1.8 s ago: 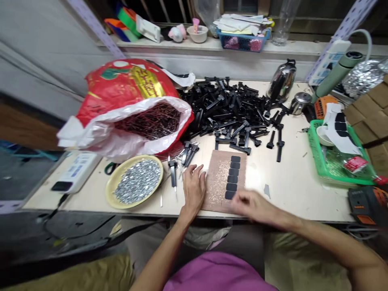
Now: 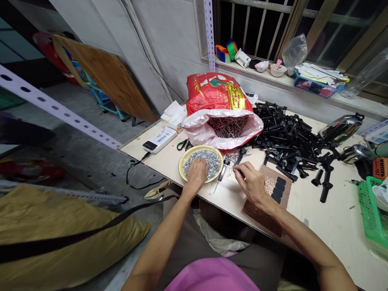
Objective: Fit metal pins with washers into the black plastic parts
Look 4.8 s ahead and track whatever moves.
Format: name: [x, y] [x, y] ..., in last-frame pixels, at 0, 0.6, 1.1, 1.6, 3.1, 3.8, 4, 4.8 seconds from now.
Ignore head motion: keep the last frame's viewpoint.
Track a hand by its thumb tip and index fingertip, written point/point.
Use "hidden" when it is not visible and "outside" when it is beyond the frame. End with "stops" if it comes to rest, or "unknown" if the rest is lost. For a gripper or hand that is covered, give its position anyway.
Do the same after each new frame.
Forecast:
thin metal pin: [232, 168] [213, 161] [222, 162] [263, 177] [275, 187] [273, 183] [273, 184] [276, 190]
black plastic T-shaped part: [242, 173] [247, 175] [255, 177] [293, 199] hidden [288, 206] [286, 208] [298, 210]
left hand: [206, 166]/[207, 169] [209, 157]/[205, 160] [219, 158]/[215, 162] [263, 173]/[256, 173] [275, 185]/[272, 187] [272, 180]/[268, 180] [273, 181]/[268, 182] [280, 188]/[270, 187]
right hand: [236, 169]/[232, 169] [218, 164]/[217, 164] [226, 166]/[225, 167] [270, 179]/[265, 183] [277, 189]/[276, 195] [275, 186]/[271, 187] [274, 185]/[272, 191] [281, 191]/[274, 195]

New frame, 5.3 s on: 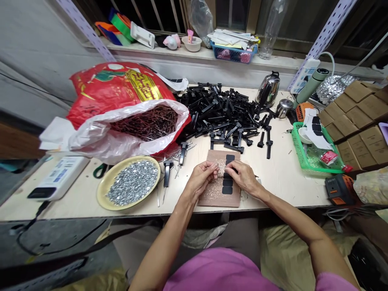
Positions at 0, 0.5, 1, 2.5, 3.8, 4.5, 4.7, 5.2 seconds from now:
thin metal pin: [221, 167] [222, 165] [224, 166] [229, 165] [225, 173] [233, 169] stops
black plastic T-shaped part: hidden hidden hidden [212, 195] [214, 199] [220, 200] stops
left hand: [221, 165]/[215, 168] [220, 162]/[217, 167] [223, 163]/[218, 165] [226, 162]/[226, 164] [231, 172]/[227, 173] [238, 171]/[233, 170] stops
right hand: [225, 168]/[226, 172] [227, 167]/[229, 173] [228, 167]/[228, 171] [233, 167]/[231, 170] [256, 168]/[252, 168] [263, 144]/[261, 146] stops

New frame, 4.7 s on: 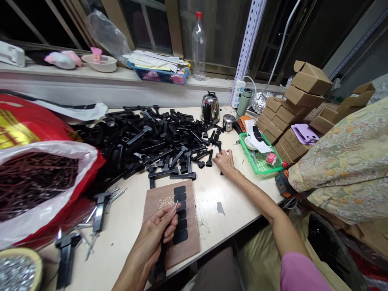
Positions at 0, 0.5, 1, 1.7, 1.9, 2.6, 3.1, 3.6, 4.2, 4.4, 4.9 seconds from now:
thin metal pin: [176, 205] [177, 206] [184, 205] [181, 207] [181, 206] [182, 214] [180, 210] stops
black plastic T-shaped part: [161, 259] [160, 262] [163, 264] [158, 271] [152, 277] [139, 281] [152, 274] [153, 271] [150, 272] stops
left hand: [181, 208]/[180, 205] [180, 211]/[180, 208] [184, 211]/[192, 199] [181, 213]/[188, 199] [180, 213]/[187, 200] [181, 219]/[192, 211] [178, 217]/[186, 210] [179, 215]/[181, 215] [181, 213]/[187, 209] [179, 213]/[186, 209] [179, 212]/[182, 210]
right hand: [216, 160]/[214, 163] [218, 159]/[214, 161] [183, 196]/[189, 193] [188, 201]/[181, 205] [185, 202]/[178, 202] [184, 212]/[180, 214] [182, 208]/[181, 209] [180, 210]/[179, 207] [180, 208]/[184, 207] [180, 207]/[181, 208] [178, 214]/[176, 203]

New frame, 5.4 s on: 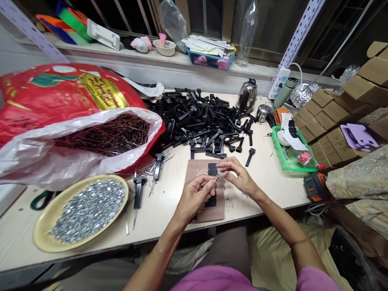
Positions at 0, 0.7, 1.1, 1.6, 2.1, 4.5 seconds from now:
thin metal pin: [216, 179] [211, 176] [220, 168] [212, 204] [217, 173] hidden
left hand: [219, 181]/[217, 182] [211, 171]/[210, 173] [200, 182]/[194, 172] [194, 193]/[189, 177] [194, 193]/[188, 177] [247, 175]/[250, 155]
right hand: [222, 176]/[217, 174] [211, 180]/[210, 181] [224, 166]/[223, 169] [219, 186]/[220, 193] [223, 173]/[223, 178] [292, 123]/[288, 123]

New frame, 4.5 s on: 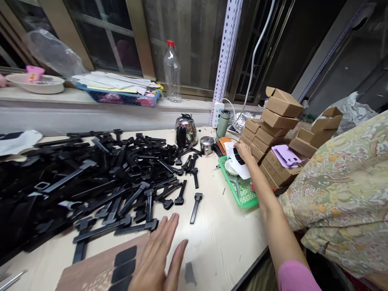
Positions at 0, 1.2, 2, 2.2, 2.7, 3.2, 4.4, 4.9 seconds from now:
white backing sheet with black pads: [238, 160] [232, 174] [230, 172] [230, 172] [230, 173] [230, 175] [232, 159] [232, 159]
black adhesive pad: [236, 151] [226, 149] [228, 152] [229, 152] [231, 152] [250, 144] [151, 198] [140, 223]
left hand: [178, 250]/[177, 217] [230, 154]/[228, 154] [233, 152]/[232, 157] [233, 152]/[232, 158] [234, 153]/[234, 158] [230, 155]/[232, 159] [133, 210]/[128, 217] [118, 238]/[113, 245]
right hand: [236, 147]/[234, 147] [237, 146]/[232, 142] [233, 152]/[230, 153] [234, 152]/[231, 153] [237, 152]/[233, 153] [253, 144]/[250, 144] [168, 203]/[166, 204] [136, 222]/[138, 230]

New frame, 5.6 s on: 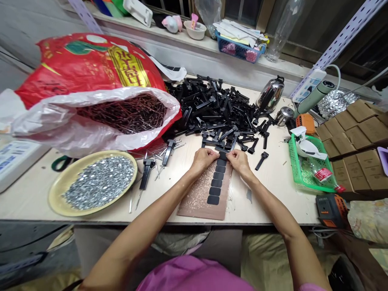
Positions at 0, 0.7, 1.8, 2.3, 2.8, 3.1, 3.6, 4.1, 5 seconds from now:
black adhesive pad: [222, 155] [204, 220] [199, 217] [200, 216] [202, 216] [202, 219] [205, 216] [205, 216] hidden
left hand: [218, 155]/[215, 158] [192, 212]/[201, 200] [197, 218]/[208, 208] [199, 218]/[209, 207] [200, 217]/[208, 208] [201, 217]/[209, 207] [202, 217]/[209, 208] [200, 217]/[209, 207] [221, 220]/[221, 197]
right hand: [228, 154]/[229, 158] [216, 209]/[219, 215] [215, 207]/[220, 214] [216, 207]/[220, 214] [216, 208]/[219, 213] [217, 205]/[220, 219] [241, 198]/[241, 202] [206, 222]/[209, 203] [211, 176]/[215, 161]

